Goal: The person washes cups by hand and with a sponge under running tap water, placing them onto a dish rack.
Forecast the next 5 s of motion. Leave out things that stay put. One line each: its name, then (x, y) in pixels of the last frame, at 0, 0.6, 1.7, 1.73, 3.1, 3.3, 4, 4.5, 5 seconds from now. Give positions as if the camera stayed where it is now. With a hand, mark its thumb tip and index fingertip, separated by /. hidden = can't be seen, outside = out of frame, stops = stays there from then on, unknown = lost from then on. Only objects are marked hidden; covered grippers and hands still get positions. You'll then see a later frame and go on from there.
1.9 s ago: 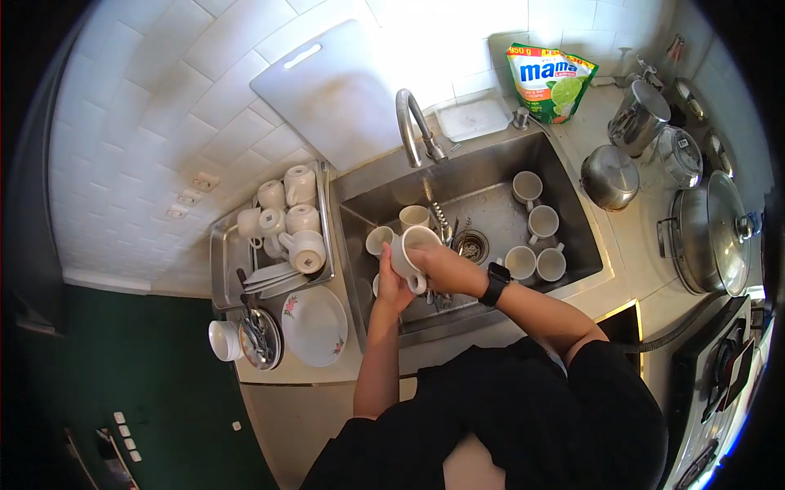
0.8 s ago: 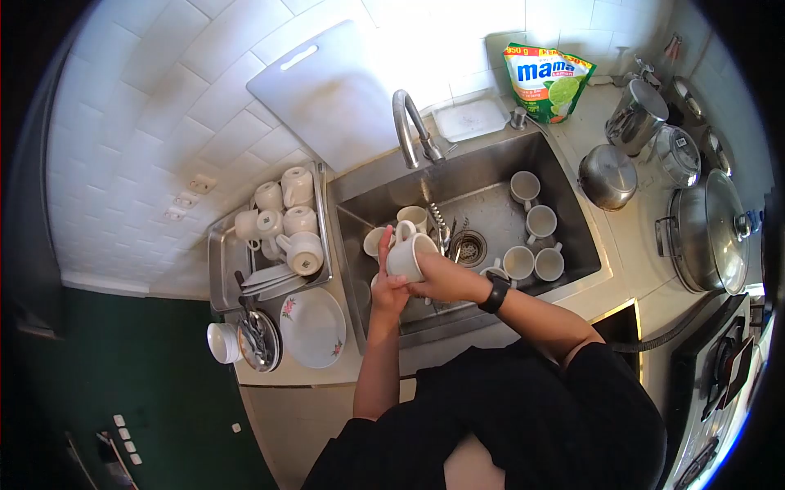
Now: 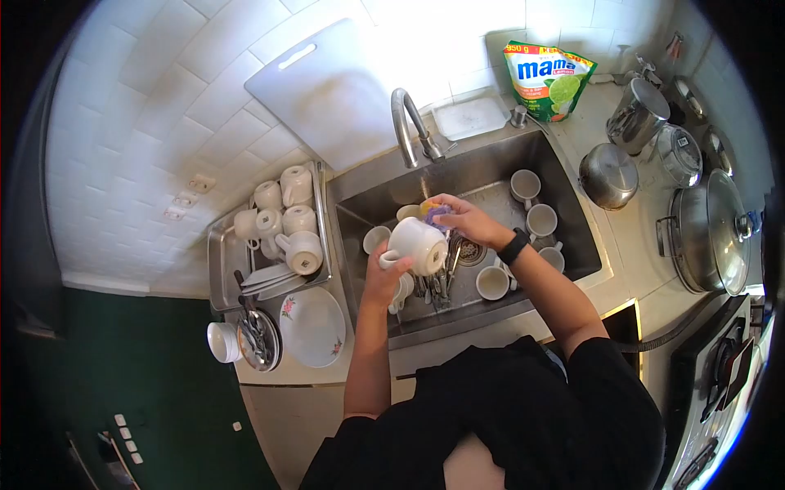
white ceramic mug: (417, 246) (416, 254) (437, 252) (436, 254) (405, 243) (400, 245) (422, 259) (409, 250) (418, 255)
yellow and purple sponge: (435, 213) (419, 246) (439, 220) (437, 225) (426, 235) (419, 235) (437, 225) (414, 250) hidden
left hand: (413, 258)/(412, 238) (428, 269)/(419, 252) (436, 274)/(435, 253) (428, 268)/(431, 251) (390, 260)/(399, 238) (388, 264)/(397, 239) (402, 248)/(426, 241) (377, 246)/(397, 234) (394, 246)/(430, 245)
right hand: (435, 222)/(421, 210) (438, 251)/(415, 243) (440, 244)/(433, 223) (439, 251)/(433, 226) (426, 260)/(412, 233) (430, 250)/(410, 232) (421, 234)/(425, 230) (415, 290)/(411, 264) (414, 277)/(418, 259)

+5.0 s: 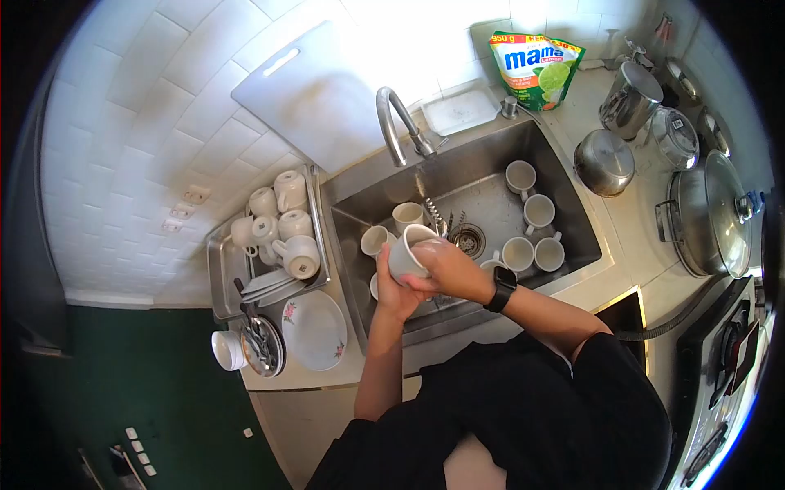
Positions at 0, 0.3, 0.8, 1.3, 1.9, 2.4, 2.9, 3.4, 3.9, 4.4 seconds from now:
white ceramic mug: (412, 254) (410, 260) (401, 250) (412, 278) (404, 259) (417, 255) (423, 255) (411, 243) (424, 257) (419, 250)
yellow and purple sponge: hidden hidden hidden hidden (410, 239) (426, 226) (423, 228) (432, 232) (438, 221) hidden
left hand: (388, 246)/(425, 243) (392, 265)/(401, 244) (363, 250)/(395, 232) (372, 269)/(404, 247) (419, 265)/(412, 251) (427, 272)/(416, 258) (409, 256)/(420, 243) (397, 258)/(405, 240) (387, 256)/(402, 243) (394, 236)/(424, 233)
right hand: (409, 277)/(412, 258) (409, 265)/(402, 259) (409, 282)/(410, 255) (413, 283)/(408, 275) (420, 256)/(408, 248) (424, 244)/(416, 226) (429, 284)/(415, 231) (424, 273)/(425, 237) (442, 219)/(419, 228) (419, 270)/(419, 247)

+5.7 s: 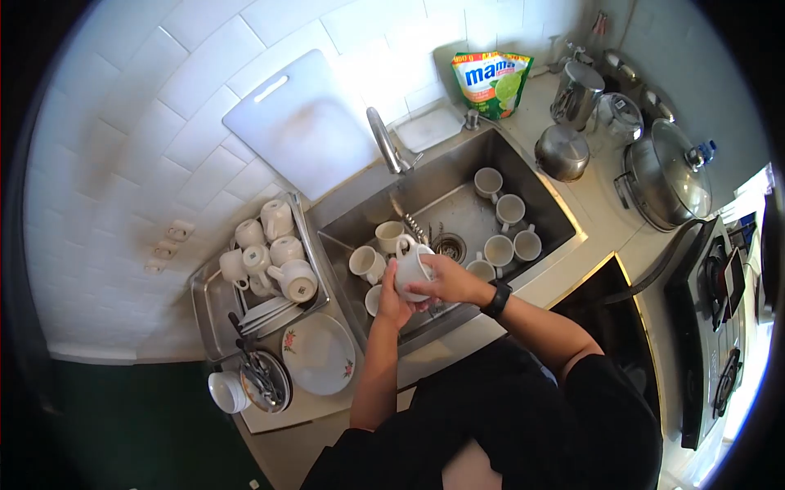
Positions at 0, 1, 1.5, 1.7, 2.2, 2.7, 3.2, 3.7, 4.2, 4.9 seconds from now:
white ceramic mug: (413, 271) (437, 247) (416, 236) (410, 237) (403, 233) (402, 235) (402, 237) (399, 240) (391, 249) (394, 243)
yellow and purple sponge: hidden (442, 136) (417, 124) stops
left hand: (387, 262)/(420, 262) (413, 248)/(436, 238) (394, 237)/(406, 227) (387, 237)/(400, 227) (381, 233)/(393, 223) (381, 235)/(390, 225) (380, 236)/(391, 227) (380, 238)/(387, 231) (372, 248)/(383, 240) (381, 239)/(382, 237)
right hand: (411, 287)/(408, 273) (440, 133)/(436, 129) (418, 158)/(416, 164) (409, 161)/(405, 167) (406, 173)/(403, 167) (406, 165)/(404, 171) (405, 167)/(402, 162) (412, 172)/(410, 174) (400, 190)/(391, 196) (402, 170)/(384, 176)

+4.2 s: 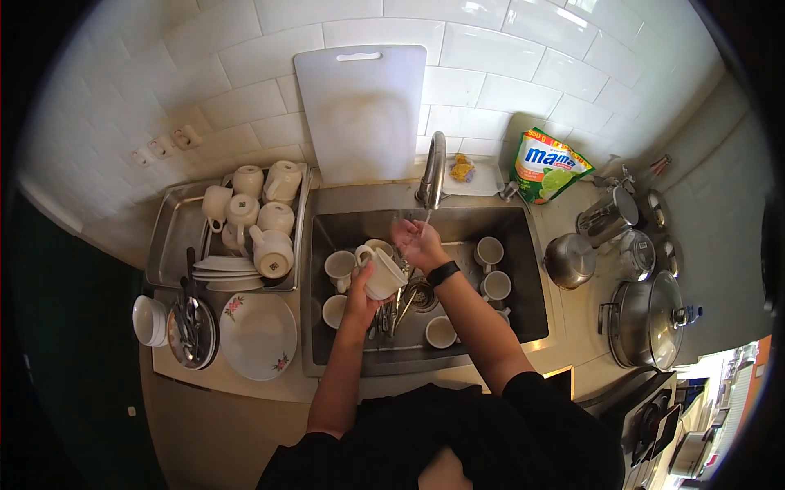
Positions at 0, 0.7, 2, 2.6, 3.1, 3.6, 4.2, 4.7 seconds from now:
white ceramic mug: (383, 273) (389, 269) (434, 241) (421, 242) (418, 231) (409, 242) (414, 242) (418, 242)
left hand: (367, 263)/(378, 261) (379, 260)/(378, 257) (445, 261)/(435, 221) (418, 228)/(411, 234) (403, 210)/(414, 220) (389, 224)/(398, 226) (386, 230)/(415, 234) (392, 230)/(421, 235)
right hand: (415, 220)/(403, 221) (429, 204)/(410, 201) (445, 230)/(427, 228) (428, 229)/(416, 232) (431, 224)/(418, 231) (411, 214)/(406, 230) (439, 208)/(440, 206) (433, 201)/(432, 196)

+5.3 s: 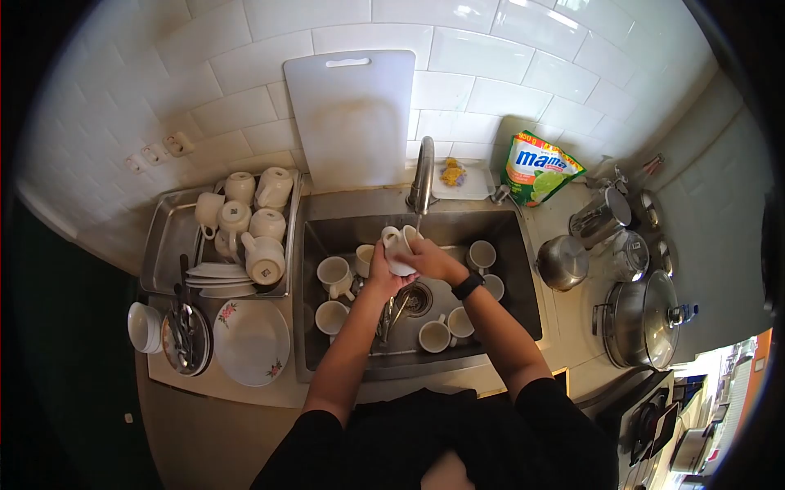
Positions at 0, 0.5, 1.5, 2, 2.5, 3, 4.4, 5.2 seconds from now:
white ceramic mug: (400, 250) (418, 241) (403, 244) (398, 243) (407, 262) (399, 253) (431, 243) (403, 244)
left hand: (382, 238)/(409, 242) (427, 253)/(414, 231) (386, 230)/(400, 231) (368, 237)/(403, 237) (386, 253)/(404, 249) (384, 252)/(404, 249) (441, 244)/(442, 228) (389, 229)/(390, 232)
right hand: (398, 249)/(400, 250) (430, 237)/(418, 238) (406, 240)/(408, 243) (399, 271)/(407, 264) (402, 273)/(403, 259) (398, 261)/(401, 258) (439, 226)/(422, 224) (413, 235)/(402, 239)

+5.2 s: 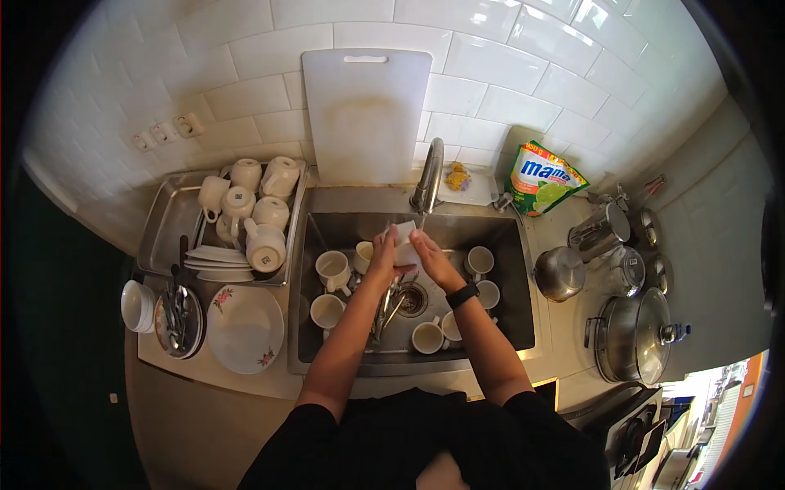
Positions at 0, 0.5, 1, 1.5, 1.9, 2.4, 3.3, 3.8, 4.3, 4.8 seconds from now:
white ceramic mug: (405, 243) (418, 238) (404, 238) (398, 239) (404, 242) (406, 245) (430, 249) (432, 242) (410, 242) (392, 245)
left hand: (392, 226)/(393, 230) (419, 242)/(402, 226) (400, 240)/(402, 236) (368, 233)/(399, 238) (386, 240)/(405, 236) (389, 242)/(408, 242) (413, 238)/(416, 231) (429, 231)/(427, 226) (393, 233)/(409, 234) (369, 233)/(397, 238)
right hand: (417, 233)/(405, 237) (426, 233)/(418, 237) (405, 225)/(411, 230) (387, 254)/(400, 249) (399, 251)/(406, 237) (397, 246)/(409, 245) (418, 260)/(425, 259) (421, 256)/(426, 252) (406, 256)/(408, 257) (389, 236)/(392, 241)

